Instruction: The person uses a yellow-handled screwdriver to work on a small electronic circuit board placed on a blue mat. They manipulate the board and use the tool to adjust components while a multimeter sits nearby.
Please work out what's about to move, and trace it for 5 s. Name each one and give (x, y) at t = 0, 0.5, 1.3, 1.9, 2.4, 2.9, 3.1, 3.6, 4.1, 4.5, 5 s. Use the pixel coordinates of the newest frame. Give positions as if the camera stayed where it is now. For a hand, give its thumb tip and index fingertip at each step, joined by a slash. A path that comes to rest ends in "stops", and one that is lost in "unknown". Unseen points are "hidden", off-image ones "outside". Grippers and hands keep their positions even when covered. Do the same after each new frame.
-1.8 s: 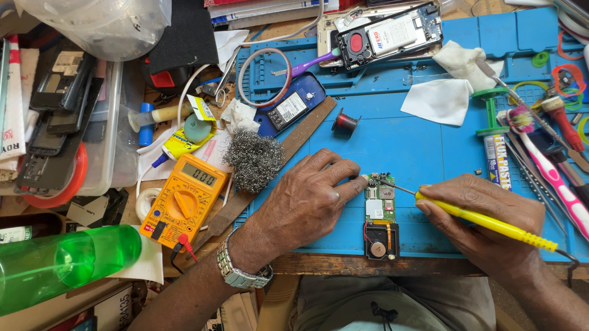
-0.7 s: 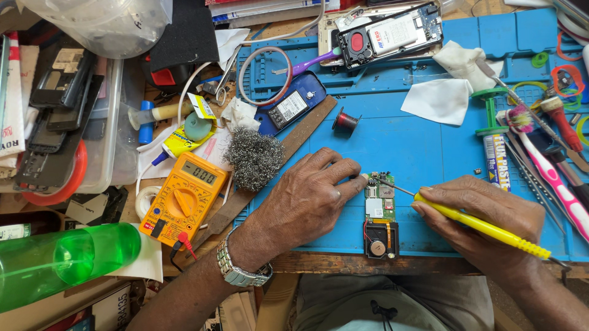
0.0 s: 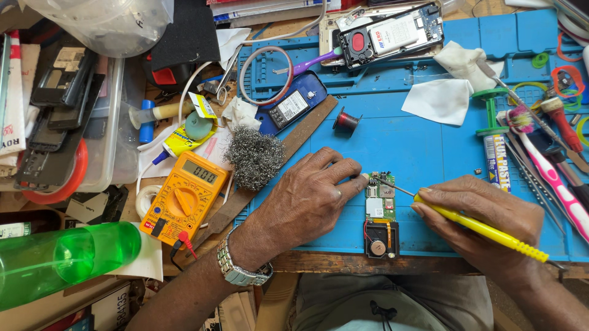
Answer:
yellow-handled soldering iron: (466, 222) (462, 224) (477, 224) outside outside (565, 244) (532, 219) (512, 228) (511, 229) (511, 240) (487, 249)
left hand: (342, 196)/(363, 182) (342, 196)/(362, 181) (339, 195)/(362, 180) (344, 204)/(369, 190) (344, 213)/(370, 202) (373, 192)/(375, 175) (374, 205)/(369, 179) (371, 190)/(365, 183) (369, 194)/(373, 176) (357, 205)/(379, 193) (357, 208)/(381, 196)
right hand: (418, 205)/(426, 190) (416, 208)/(424, 190) (437, 206)/(446, 191) outside outside (511, 223)/(522, 210) (481, 204)/(489, 190) (464, 206)/(473, 192) (462, 209)/(473, 193) (463, 219)/(471, 203) (438, 220)/(447, 209)

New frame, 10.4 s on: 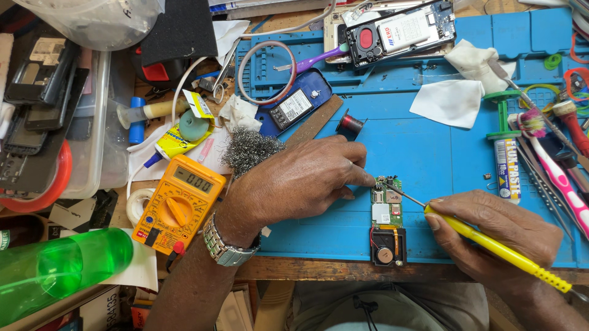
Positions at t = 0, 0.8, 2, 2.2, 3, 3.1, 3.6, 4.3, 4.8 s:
yellow-handled soldering iron: (480, 239) (480, 238) hidden hidden outside (508, 249) (457, 247) (453, 243) (454, 242)
left hand: (349, 202)/(376, 190) (349, 202)/(376, 190) (343, 202)/(369, 190) (342, 203)/(368, 192) (336, 200)/(360, 189) (338, 201)/(362, 189) (339, 200)/(363, 190) (344, 198)/(353, 192) (346, 197)/(350, 191)
right hand: (433, 211)/(443, 199) (432, 213)/(441, 199) outside outside (492, 222)/(490, 198) (472, 223)/(470, 197) (426, 224)/(433, 215) (421, 220)/(426, 210) (421, 217)/(426, 210)

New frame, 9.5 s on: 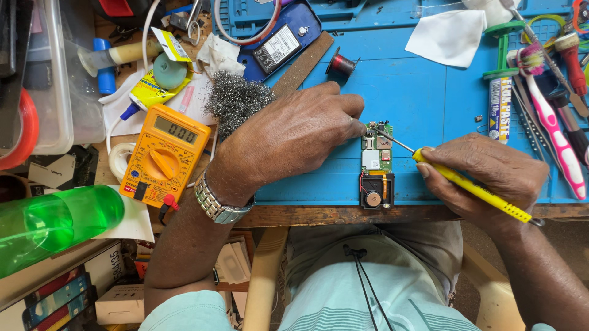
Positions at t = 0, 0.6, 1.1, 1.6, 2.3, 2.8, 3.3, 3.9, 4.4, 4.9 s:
yellow-handled soldering iron: (456, 177) (477, 171) (475, 171) (476, 171) (472, 171) (474, 171) (502, 156) (463, 130) (469, 138) (480, 137)
left hand: (341, 138)/(351, 137) (340, 139)/(350, 137) (354, 119)/(344, 120) (350, 124)/(344, 124) (364, 135)/(354, 124) (357, 138)/(357, 120) (355, 136)/(359, 119) (387, 116)/(392, 104) (394, 130)/(389, 116) (374, 114)/(375, 105)
right hand: (422, 158)/(429, 150) (446, 155)/(454, 141) (445, 155)/(456, 139) (445, 155)/(455, 140) (439, 153)/(447, 142) (441, 153)/(450, 139) (454, 149)/(460, 128) (400, 135)/(438, 108) (406, 134)/(442, 116) (433, 154)/(467, 131)

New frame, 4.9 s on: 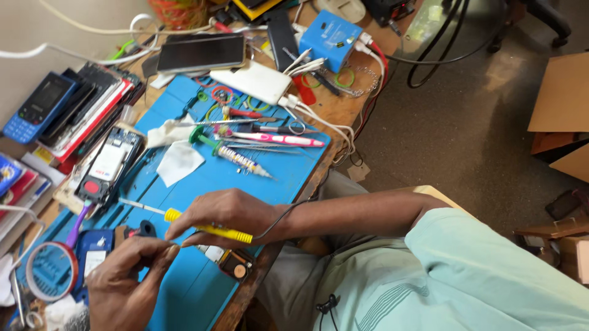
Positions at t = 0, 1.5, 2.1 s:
yellow-handled soldering iron: (191, 222) hidden (474, 1)
left hand: (172, 252)/(167, 249) (128, 269)/(85, 233) (150, 235)/(98, 214)
right hand: (186, 251)/(169, 236) outside outside

